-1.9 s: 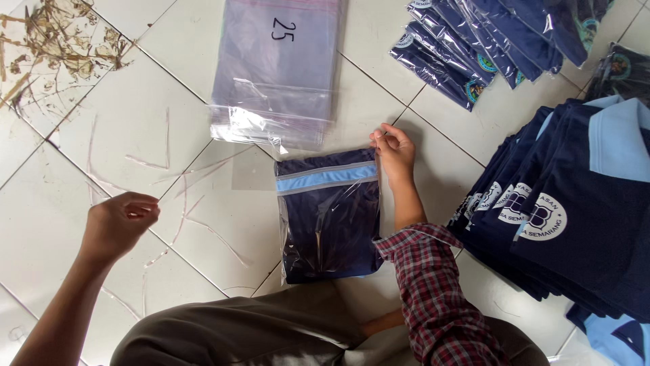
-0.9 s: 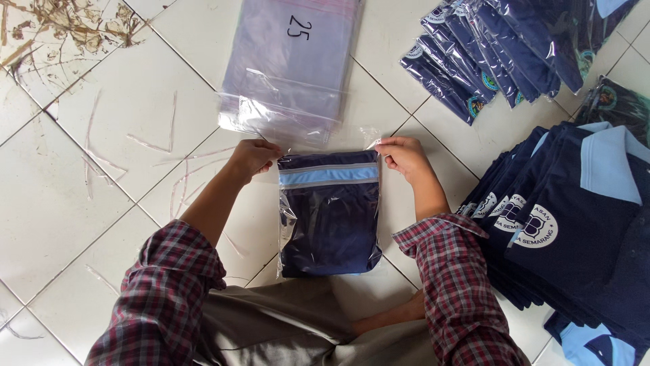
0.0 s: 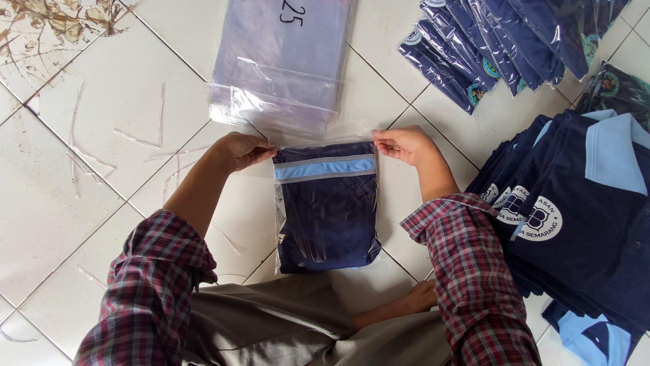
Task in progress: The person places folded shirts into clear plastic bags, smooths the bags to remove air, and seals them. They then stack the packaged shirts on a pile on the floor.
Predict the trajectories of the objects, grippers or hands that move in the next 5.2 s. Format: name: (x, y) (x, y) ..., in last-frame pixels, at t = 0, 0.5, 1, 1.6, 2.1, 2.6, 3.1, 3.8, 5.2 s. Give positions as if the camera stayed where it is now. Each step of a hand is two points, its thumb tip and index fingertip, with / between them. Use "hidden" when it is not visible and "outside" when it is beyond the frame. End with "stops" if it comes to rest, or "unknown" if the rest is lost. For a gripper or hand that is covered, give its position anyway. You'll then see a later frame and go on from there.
navy polo shirt in clear plastic bag: (326, 206) (326, 207) (326, 210) (328, 210) (327, 210) (326, 215) (331, 210) (331, 215) (361, 214)
left hand: (271, 144)/(271, 145) (273, 152)/(274, 147) (275, 165)/(273, 148) (275, 170)/(275, 150) (274, 167)/(272, 153) (318, 200)/(317, 165) (318, 199)/(313, 161) (319, 201)/(311, 164) (346, 171)/(341, 167)
right hand: (372, 132)/(375, 137) (376, 144)/(375, 140) (378, 158)/(377, 144) (381, 157)/(378, 141) (375, 159)/(378, 141) (347, 191)/(337, 167) (378, 226)/(383, 223) (377, 256)/(382, 247) (406, 219)/(410, 220)

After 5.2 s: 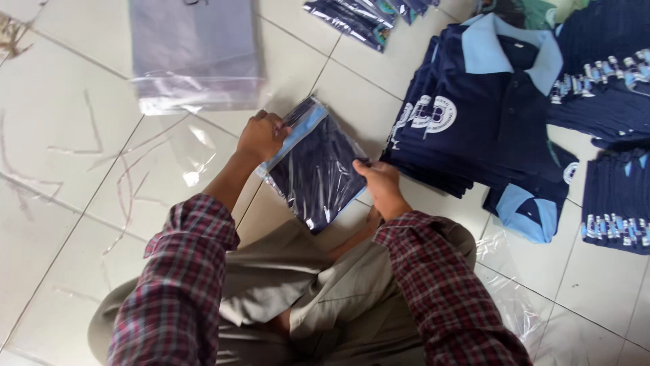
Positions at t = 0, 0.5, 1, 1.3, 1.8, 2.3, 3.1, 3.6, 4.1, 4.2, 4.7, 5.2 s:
navy polo shirt in clear plastic bag: (313, 165) (318, 150) (273, 173) (254, 214) (285, 320) (338, 309) (317, 314) (318, 299) (317, 304) (314, 303) (312, 301) (295, 289)
left hand: (288, 128)/(283, 127) (282, 134)/(274, 130) (251, 155)/(232, 138) (213, 184)/(180, 174) (170, 350)/(152, 296) (333, 314)/(324, 268) (321, 326)/(299, 273) (325, 316)/(314, 297) (321, 310)/(308, 295) (325, 318)/(303, 276) (303, 301)/(304, 310) (288, 294)/(278, 293)
right hand: (352, 158)/(357, 158) (367, 148)/(377, 153) (347, 177)/(306, 175) (336, 189)/(319, 189) (359, 264)/(345, 232) (364, 292)/(366, 282) (327, 314)/(350, 294) (324, 278)/(342, 267) (306, 301)/(343, 286) (306, 280)/(349, 283) (303, 290)/(322, 281) (292, 286)/(290, 250)

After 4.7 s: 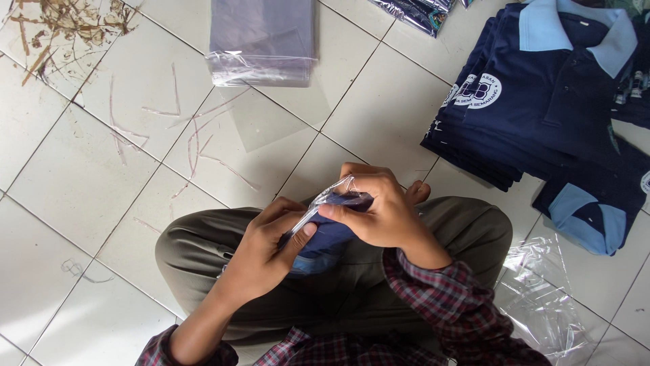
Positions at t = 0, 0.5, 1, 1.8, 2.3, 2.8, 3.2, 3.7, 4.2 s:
navy polo shirt in clear plastic bag: (325, 226) (314, 219) (311, 190) (324, 177) (308, 130) (309, 114) (321, 121) (329, 117) (339, 70)
flat transparent plastic sheet: (277, 108) (277, 108) (277, 108) (277, 108) (277, 108) (277, 108) (290, 173) (324, 181) (324, 181)
left hand: (317, 225)/(318, 235) (307, 224)/(299, 223) (306, 200)/(296, 187) (287, 159)/(288, 164) (255, 112)/(282, 138) (294, 136)/(269, 137) (325, 158)/(307, 173) (301, 120)/(296, 125) (330, 87)/(326, 55)
right hand: (318, 213)/(336, 211) (311, 214)/(313, 185) (332, 176)/(340, 124) (365, 144)/(360, 138) (379, 97)/(363, 117) (339, 120)/(354, 112) (353, 103)/(361, 82) (359, 115)/(375, 118) (340, 57)/(341, 28)

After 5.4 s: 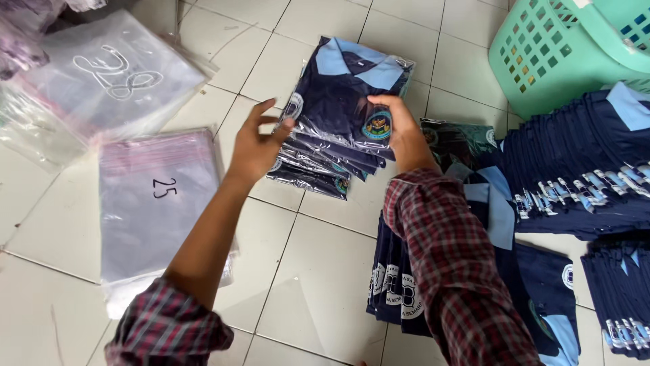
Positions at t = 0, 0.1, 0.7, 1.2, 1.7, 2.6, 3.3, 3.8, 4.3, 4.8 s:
left hand: (294, 115)/(274, 101) (303, 122)/(287, 100) (318, 133)/(317, 116) (321, 133)/(320, 112) (325, 151)/(330, 116) (320, 147)/(319, 116) (268, 364)/(253, 335) outside/(258, 351) outside outside
right hand: (367, 96)/(365, 105) (369, 98)/(365, 106) (358, 104)/(392, 85) (370, 96)/(400, 77) (376, 113)/(408, 105) (417, 120)/(428, 104) outside outside outside outside

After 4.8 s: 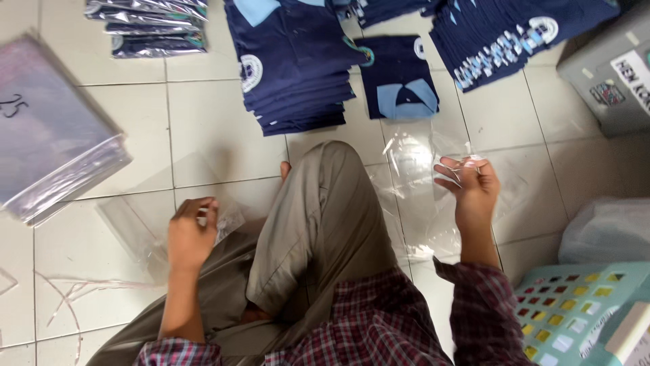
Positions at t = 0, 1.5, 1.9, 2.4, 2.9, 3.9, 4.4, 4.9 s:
empty clear plastic bag: (427, 191) (93, 295) (74, 260) (143, 236) (182, 224) (210, 217) (206, 200) (144, 234)
left hand: (215, 203)/(213, 200) outside outside (128, 245)/(86, 243) (118, 245)/(110, 245) (133, 239)/(132, 236) (116, 252)/(99, 240) (128, 271)/(117, 255)
right hand: (465, 161)/(461, 165) (196, 364)/(151, 296) (144, 241)/(142, 240) (89, 187)/(79, 174) (156, 211)/(152, 212) (191, 208)/(184, 198) (203, 182)/(195, 177) (80, 219)/(57, 228)

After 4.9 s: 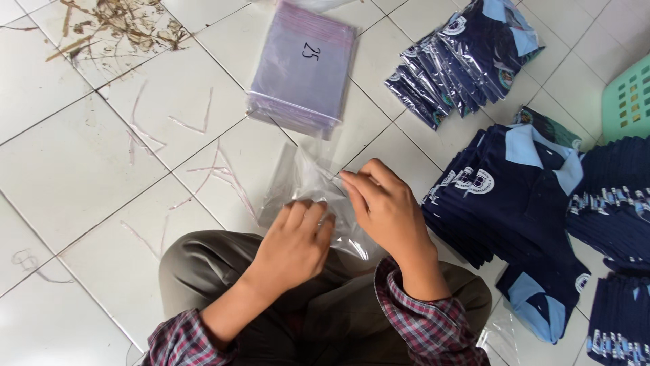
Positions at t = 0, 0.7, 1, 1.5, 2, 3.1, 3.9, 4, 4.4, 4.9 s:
empty clear plastic bag: (320, 203) (283, 210) (258, 173) (311, 157) (296, 160) (313, 163) (265, 165) (257, 174) (264, 186) (282, 190)
left hand: (327, 231)/(331, 215) (303, 257)/(292, 244) (285, 204)/(282, 206) (251, 170)/(276, 139) (258, 171)/(279, 151) (271, 161)/(284, 133) (263, 151)/(275, 134) (282, 144)/(277, 130) (246, 116)/(283, 106) (251, 124)/(293, 105)
right hand: (354, 183)/(342, 175) (297, 189)/(292, 188) (277, 186)/(270, 181) (296, 251)/(310, 227) (304, 233)/(293, 225) (299, 249)/(277, 234) (265, 200)/(262, 195) (255, 213)/(242, 210) (227, 262)/(221, 251) (335, 249)/(325, 225)

